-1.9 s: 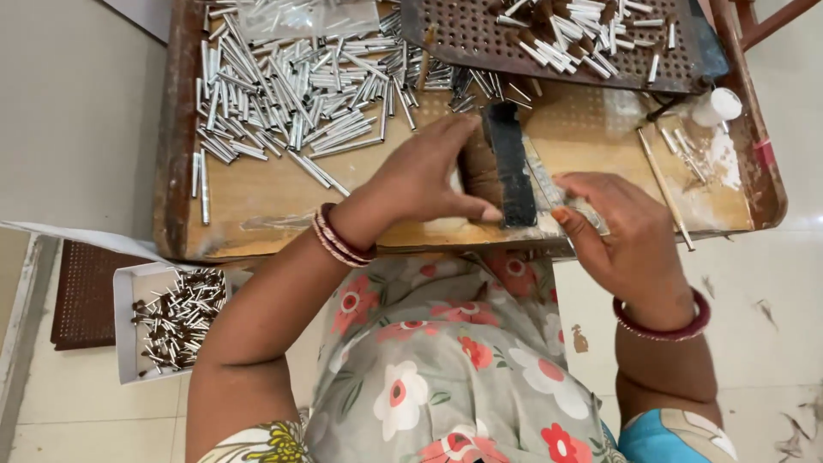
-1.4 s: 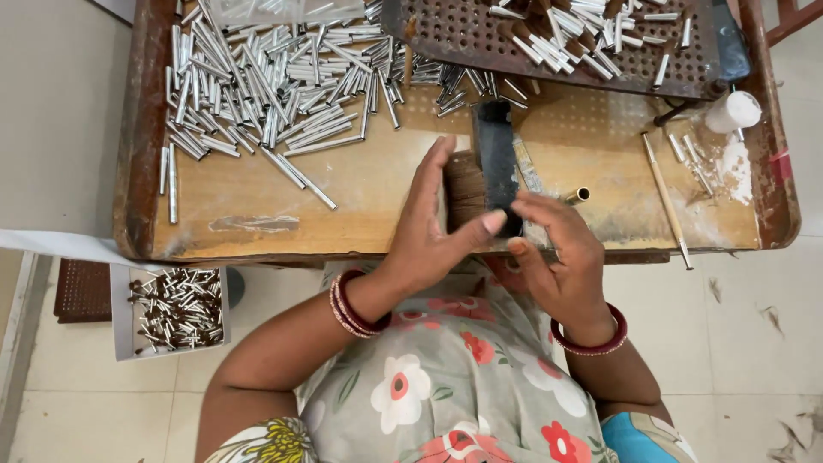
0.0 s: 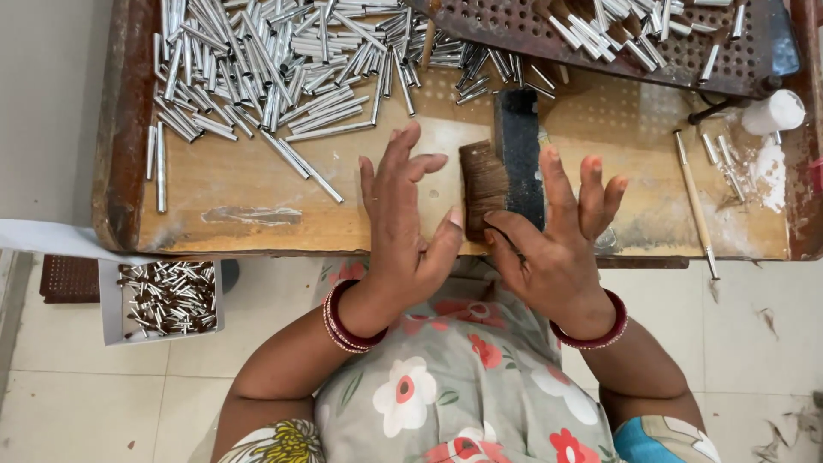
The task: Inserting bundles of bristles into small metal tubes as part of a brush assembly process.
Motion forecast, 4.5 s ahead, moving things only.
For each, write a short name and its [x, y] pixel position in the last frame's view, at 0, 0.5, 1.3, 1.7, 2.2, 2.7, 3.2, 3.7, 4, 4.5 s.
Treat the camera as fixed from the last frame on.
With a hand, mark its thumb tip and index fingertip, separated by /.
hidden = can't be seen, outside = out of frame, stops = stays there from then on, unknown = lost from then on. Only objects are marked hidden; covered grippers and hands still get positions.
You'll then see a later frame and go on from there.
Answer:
short brass tube: [611, 196] [611, 196] [611, 196] [617, 198] [624, 200] [630, 201] [618, 193] [621, 189] [612, 189] [615, 186]
small tuft of brown bristles: hidden [478, 223] [552, 252] [618, 192] [607, 198] [620, 199] [612, 191] [614, 188] [612, 186] [601, 239]
left hand: [452, 215]/[432, 160] [474, 232]/[472, 215] [549, 246]/[537, 252] [602, 206]/[642, 131] [590, 221]/[632, 140] [508, 192]/[502, 185] [463, 177]/[454, 173] [468, 184]/[458, 171] [489, 180]/[480, 165] [593, 248]/[595, 220]
right hand: [493, 227]/[491, 218] [490, 219]/[497, 221] [563, 259]/[568, 248] [633, 186]/[628, 187] [588, 231]/[620, 177] [591, 201]/[616, 190] [583, 196]/[607, 188] [589, 197]/[619, 180] [619, 177]/[627, 176] [635, 242]/[622, 234]

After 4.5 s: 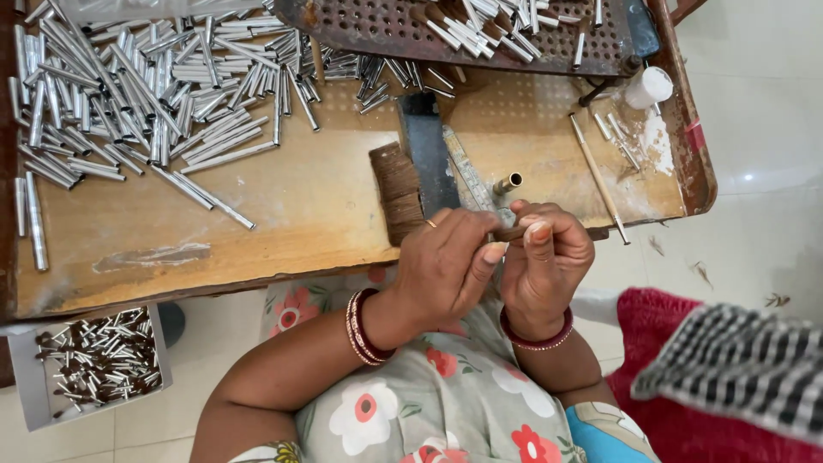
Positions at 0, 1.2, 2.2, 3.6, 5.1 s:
thin wooden stick tool: [599, 177] [599, 177] [599, 177] [599, 177] [532, 184]
small tuft of brown bristles: [509, 234] [527, 230] [489, 252] [481, 262] [425, 231]
small silver metal tube: hidden hidden [474, 252] [467, 264] [436, 237]
left hand: [500, 245]/[498, 218] [388, 105]/[389, 99] [457, 255]/[461, 239] [456, 269]/[460, 257] [443, 249]/[440, 238]
right hand: [540, 231]/[530, 224] [542, 230]/[546, 219] [510, 247]/[498, 238] [483, 287]/[489, 229] [541, 204]/[550, 186]

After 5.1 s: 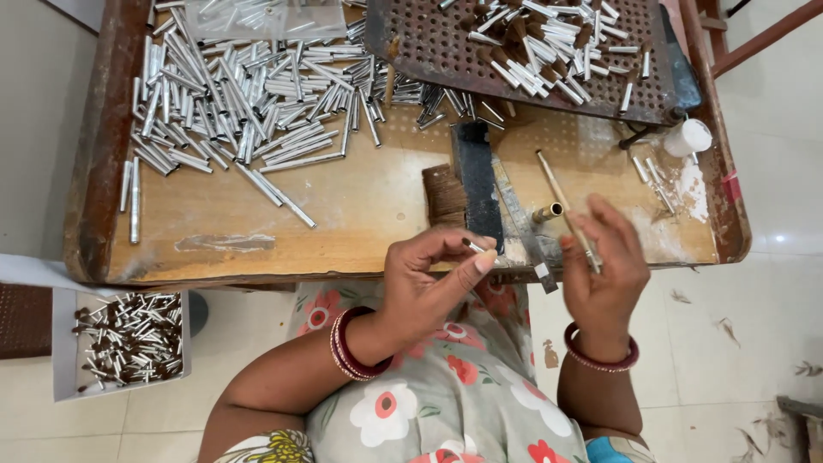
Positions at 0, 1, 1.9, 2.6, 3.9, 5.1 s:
thin wooden stick tool: [566, 210] [585, 185] stops
small tuft of brown bristles: [465, 242] [481, 275] [554, 267] [551, 282] hidden hidden
small silver metal tube: [476, 248] [493, 289] [555, 288] [563, 297] hidden hidden
small tuft of brown bristles: hidden hidden hidden hidden [427, 238] [477, 239]
left hand: [481, 260]/[479, 250] [475, 256]/[478, 267] [518, 316]/[512, 288] [513, 334]/[505, 312] [423, 250]/[419, 217] [467, 241]/[466, 251]
right hand: [574, 228]/[584, 212] [500, 301]/[510, 293] [552, 302]/[564, 291] [581, 305]/[575, 294] [438, 235]/[444, 233] [547, 251]/[553, 251]

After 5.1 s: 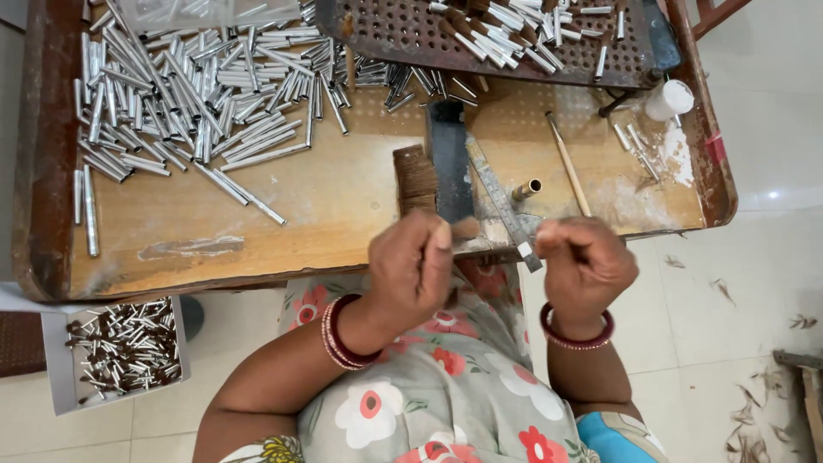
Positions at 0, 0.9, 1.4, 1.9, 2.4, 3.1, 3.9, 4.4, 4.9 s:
short brass tube: [526, 190] [526, 190] [526, 190] [545, 185] [556, 182] [550, 179] [530, 184] stops
small tuft of brown bristles: [464, 230] [548, 198] [536, 187] [547, 183] [556, 180] [550, 177] [548, 222] [515, 240] [561, 228]
left hand: [454, 234]/[453, 243] [528, 198]/[550, 138] [513, 207]/[533, 143] [424, 176]/[412, 186] [411, 179]/[405, 191] [409, 185]/[396, 174] [524, 218]/[524, 213] [513, 229]/[507, 245] [296, 96]/[301, 87]
right hand: [537, 239]/[544, 238] [557, 184]/[554, 184] [520, 226]/[553, 167] [531, 188]/[552, 177] [530, 184]/[552, 180] [527, 189]/[549, 186] [576, 223]/[566, 219] [511, 252]/[522, 231] [577, 230]/[578, 222]

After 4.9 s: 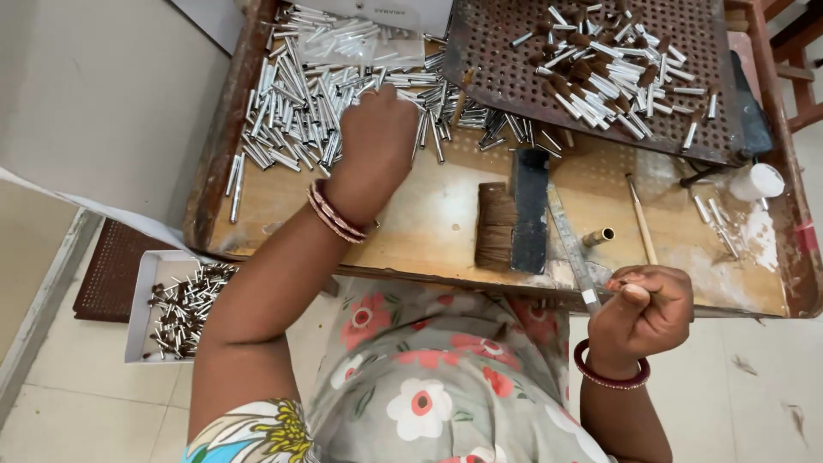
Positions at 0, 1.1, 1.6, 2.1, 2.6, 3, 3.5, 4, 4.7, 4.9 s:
thin wooden stick tool: [642, 224] [642, 224] [642, 224] [642, 224] [642, 224] [642, 224] [577, 281] [547, 285] [640, 237] [640, 237]
small tuft of brown bristles: [620, 284] [573, 290] [569, 303] [571, 302] [569, 306] [548, 296] [486, 230] [486, 235] [505, 265] [510, 274]
small silver metal tube: hidden [559, 286] [559, 298] [549, 296] [550, 303] [535, 285] [493, 237] [495, 243] [547, 310] [542, 311]
left hand: [395, 134]/[401, 128] [540, 292]/[553, 273] [534, 297]/[552, 285] [533, 295]/[541, 285] [543, 309]/[544, 295] [535, 296]/[543, 285] [496, 249]/[498, 242] [502, 256]/[502, 254] [533, 297]/[539, 287] [528, 295]/[531, 292]
right hand: [637, 288]/[636, 282] [597, 298]/[587, 290] [580, 303]/[577, 298] [533, 354]/[568, 285] [559, 379]/[590, 290] [561, 312]/[564, 297] [599, 292]/[614, 288] [563, 300]/[577, 297] [546, 320]/[553, 306] [541, 325]/[549, 311]

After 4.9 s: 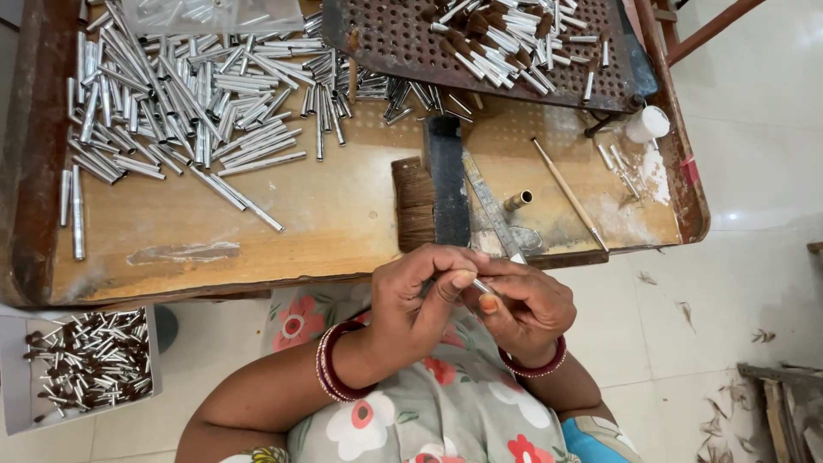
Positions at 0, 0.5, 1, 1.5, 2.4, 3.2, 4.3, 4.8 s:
small tuft of brown bristles: [444, 252] [462, 275] [496, 279] [536, 275] [534, 213] hidden hidden hidden
small silver metal tube: [481, 286] [475, 289] [511, 290] [540, 291] [547, 219] hidden hidden hidden
small tuft of brown bristles: hidden hidden hidden hidden hidden hidden [411, 236] [455, 256]
left hand: [464, 273]/[467, 268] [451, 267]/[457, 270] [493, 295]/[489, 294] [506, 333]/[495, 302] [453, 281]/[452, 273] [415, 261]/[414, 187] [410, 245]/[405, 229] [446, 256]/[435, 262]
right hand: [482, 299]/[488, 282] [483, 304]/[490, 289] [477, 333]/[491, 330] [539, 299]/[551, 289] [549, 221]/[554, 209] [595, 256]/[618, 243] [423, 231]/[427, 227] [461, 259]/[470, 254]

